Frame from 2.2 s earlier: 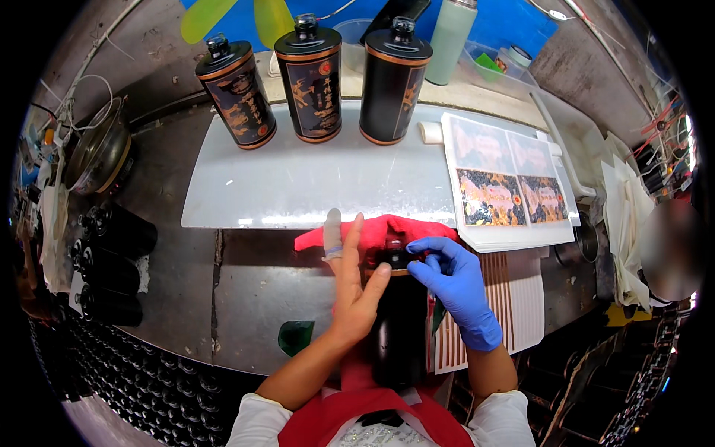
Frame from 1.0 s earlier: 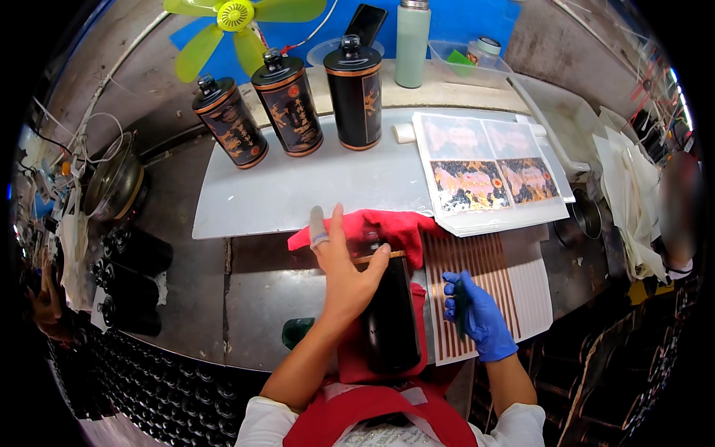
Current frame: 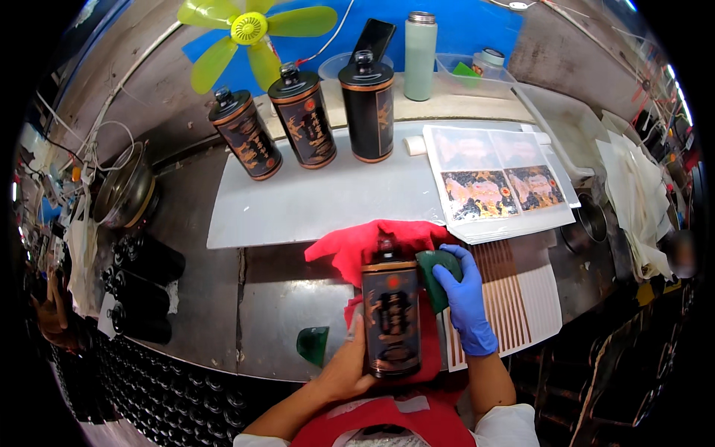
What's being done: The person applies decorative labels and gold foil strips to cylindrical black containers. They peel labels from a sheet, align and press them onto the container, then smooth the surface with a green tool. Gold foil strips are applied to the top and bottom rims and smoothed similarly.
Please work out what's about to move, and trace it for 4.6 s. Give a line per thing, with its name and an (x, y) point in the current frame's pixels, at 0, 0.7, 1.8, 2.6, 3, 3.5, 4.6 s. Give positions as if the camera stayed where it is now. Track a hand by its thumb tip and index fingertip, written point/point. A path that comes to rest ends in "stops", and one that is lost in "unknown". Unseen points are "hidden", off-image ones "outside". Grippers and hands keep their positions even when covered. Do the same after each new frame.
green plastic scraper: (437, 276) (437, 269) (450, 287) (426, 270) (435, 282) (529, 367) (533, 363)
left hand: (401, 375)/(364, 312) (402, 385)/(387, 337) (402, 318)/(397, 265) (402, 377)/(382, 332) (399, 382)/(354, 309) (395, 369)/(362, 310) (402, 372)/(374, 320)
right hand: (438, 268)/(445, 248) (433, 270)/(444, 244) (452, 281)/(459, 257) (427, 268)/(434, 242) (437, 275)/(444, 252) (546, 342)/(537, 352) (532, 315)/(535, 317)

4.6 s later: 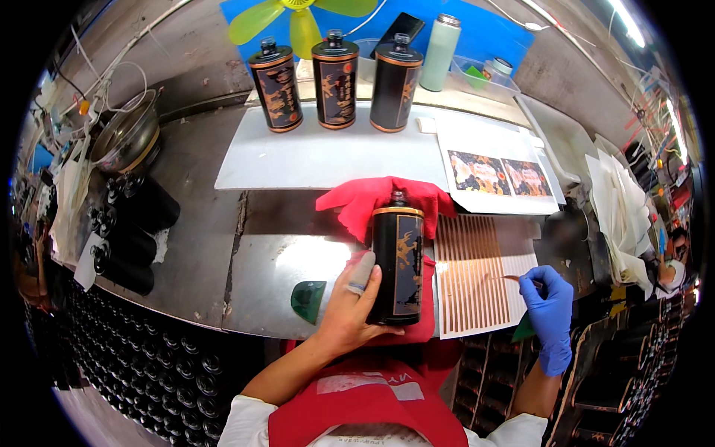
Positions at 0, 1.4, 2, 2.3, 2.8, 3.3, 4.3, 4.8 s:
green plastic scraper: (525, 325) (510, 339) (508, 336) (509, 337) (502, 335) (491, 335) (483, 338) (479, 340)
gold foil strip: (503, 278) (434, 319) (433, 318) (435, 316) (433, 318) (424, 317) stops
left hand: (398, 330)/(381, 266) (374, 328)/(370, 328) (373, 323)/(366, 322) (378, 319)/(363, 312) (381, 323)/(363, 308) (409, 340)/(401, 287) (390, 321)/(394, 273) (394, 325)/(392, 271)
right hand: (524, 278)/(526, 281) (497, 306)/(497, 310) (496, 305)/(495, 309) (498, 306)/(498, 311) (491, 306)/(491, 311) (480, 305)/(480, 307) (476, 311)/(477, 312) (464, 306)/(465, 308)

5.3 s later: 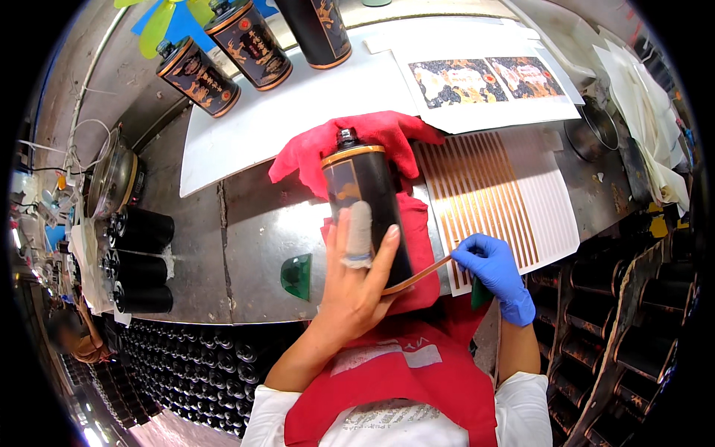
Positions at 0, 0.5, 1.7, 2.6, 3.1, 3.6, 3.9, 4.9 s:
green plastic scraper: (479, 293) (455, 314) (441, 319) (426, 327) (423, 327) (420, 328) (409, 326) (419, 327)
gold foil strip: (418, 276) (398, 283) (378, 291) (382, 290) (380, 291) (373, 290) stops
left hand: (403, 287)/(396, 229) (402, 300)/(379, 232) (370, 296)/(326, 227) (377, 289)/(329, 223) (377, 289)/(328, 224) (383, 302)/(329, 225) (384, 299)/(328, 226) (381, 289)/(328, 221)
right hand: (453, 256)/(456, 256) (425, 273)/(427, 273) (414, 279)/(417, 270) (395, 288)/(407, 280) (393, 288)/(406, 280) (390, 289)/(408, 284) (384, 286)/(403, 282) (394, 287)/(408, 283)

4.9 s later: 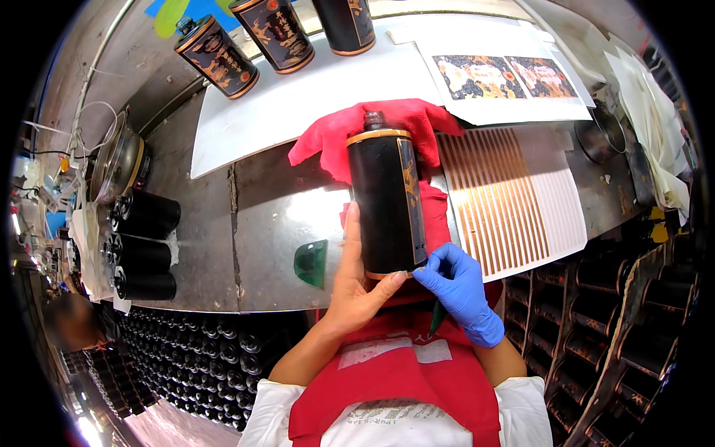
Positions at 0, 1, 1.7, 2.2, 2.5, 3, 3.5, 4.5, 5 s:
green plastic scraper: (438, 315) (440, 315) (439, 315) (439, 315) (436, 316) (444, 313) (431, 312) (440, 312) (451, 306)
gold foil strip: (391, 275) (400, 277) stops
left hand: (403, 275)/(351, 205) (398, 276)/(351, 205) (402, 270)/(356, 204) (389, 276)/(354, 209) (391, 267)/(352, 207) (393, 270)/(358, 207) (389, 265)/(357, 209) (390, 264)/(361, 210) (362, 290)/(333, 241)
right hand: (414, 275)/(428, 271) (415, 273)/(429, 272) (416, 270)/(428, 273) (415, 272)/(429, 265) (414, 273)/(429, 264) (422, 265)/(432, 254) (413, 269)/(427, 257) (419, 267)/(431, 256) (430, 259)/(435, 250)

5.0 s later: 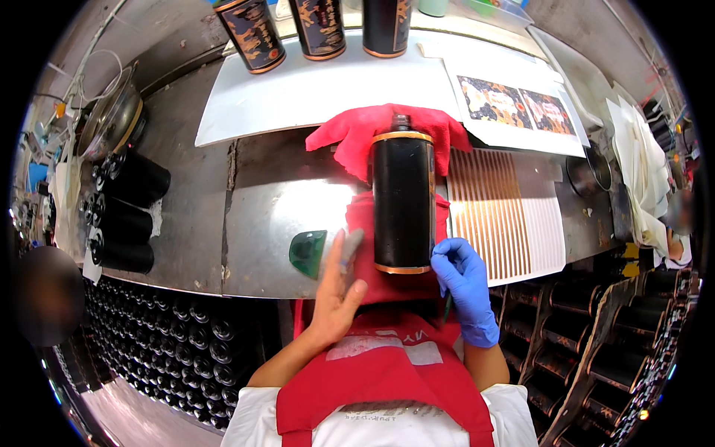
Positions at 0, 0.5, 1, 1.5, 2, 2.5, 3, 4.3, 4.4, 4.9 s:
black bottle with decorative label and gold trim: (403, 200) (400, 198) (401, 199) (404, 201) (398, 200) (387, 203) (388, 203) (388, 198) (388, 199) (395, 201)
green plastic scraper: (447, 306) (441, 305) (476, 290) (471, 278) (453, 285) (433, 289) (430, 290) (424, 290) (419, 291) (434, 287)
left hand: (365, 283)/(341, 231) (405, 301)/(425, 282) (410, 260)/(387, 195) (427, 273)/(393, 189) (405, 288)/(397, 202) (387, 271)/(372, 203) (386, 273)/(381, 206) (390, 269)/(371, 206) (392, 269)/(382, 207) (395, 269)/(376, 202)
right hand: (432, 260)/(437, 253) (432, 253)/(432, 249) (489, 257)/(478, 257) (480, 267)/(481, 246) (456, 274)/(464, 256) (434, 278)/(442, 259) (428, 281)/(438, 259) (437, 280)/(449, 258) (429, 283)/(440, 259) (436, 279)/(446, 259)

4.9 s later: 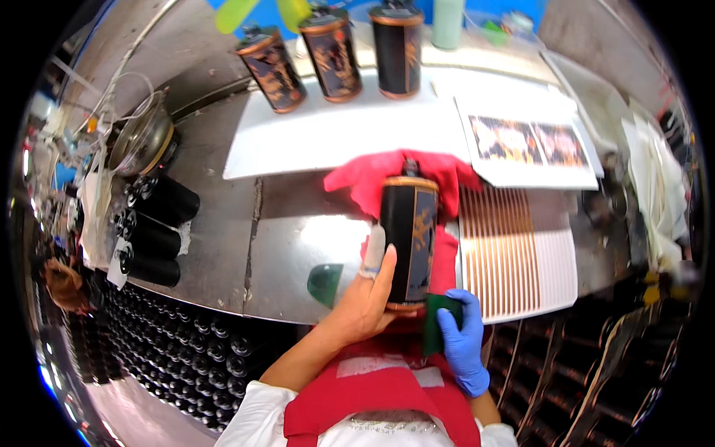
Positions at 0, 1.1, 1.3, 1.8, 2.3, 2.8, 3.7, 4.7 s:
black bottle with decorative label and gold trim: (408, 239) (296, 166) (241, 105) (240, 111) (234, 101) stops
green plastic scraper: (440, 321) (333, 124) (251, 90) (239, 104) (405, 295) hidden hidden (587, 180)
plain black bottle: (150, 267) (150, 267) (150, 267) (158, 261) (205, 247) (401, 245) (409, 235) (405, 242)
left hand: (404, 302)/(386, 243) (293, 250)/(238, 215) (180, 251)/(139, 254) (161, 252)/(136, 270) (202, 257)/(180, 247) (381, 240)/(376, 206) (412, 282)/(376, 218) (394, 286)/(368, 227)
right hand: (442, 313)/(453, 294) (264, 91)/(289, 81) (213, 64)/(233, 54) (208, 80)/(215, 72) (375, 264)/(376, 240) (420, 283)/(438, 238) (427, 266)/(439, 231) (574, 155)/(582, 165)

